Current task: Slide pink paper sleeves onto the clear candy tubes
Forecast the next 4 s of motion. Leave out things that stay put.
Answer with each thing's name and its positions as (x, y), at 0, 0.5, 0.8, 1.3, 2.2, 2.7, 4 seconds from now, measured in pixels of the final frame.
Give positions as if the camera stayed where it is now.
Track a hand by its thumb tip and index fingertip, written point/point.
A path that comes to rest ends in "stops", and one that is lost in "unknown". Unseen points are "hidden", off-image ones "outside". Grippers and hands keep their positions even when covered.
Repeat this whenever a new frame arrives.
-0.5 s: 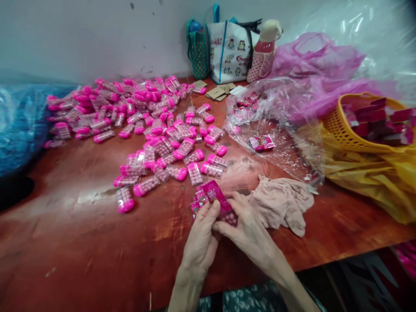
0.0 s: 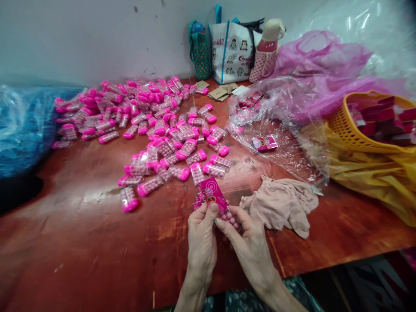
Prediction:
pink printed paper sleeve: (213, 195) (209, 192) (209, 194) (204, 195) (201, 194) (196, 193) (253, 177)
clear tube of pink candies: (229, 218) (224, 216) (228, 214) (222, 214) (217, 212) (212, 214) (266, 202)
left hand: (218, 203)/(222, 207) (216, 209)/(218, 206) (219, 211)/(218, 208) (215, 204)/(222, 201) (208, 202)/(219, 197) (200, 200)/(209, 201) (248, 183)/(258, 190)
right hand: (218, 220)/(218, 215) (224, 219)/(217, 214) (225, 218)/(221, 210) (217, 217)/(221, 211) (211, 214)/(214, 216) (210, 216)/(205, 218) (273, 198)/(263, 202)

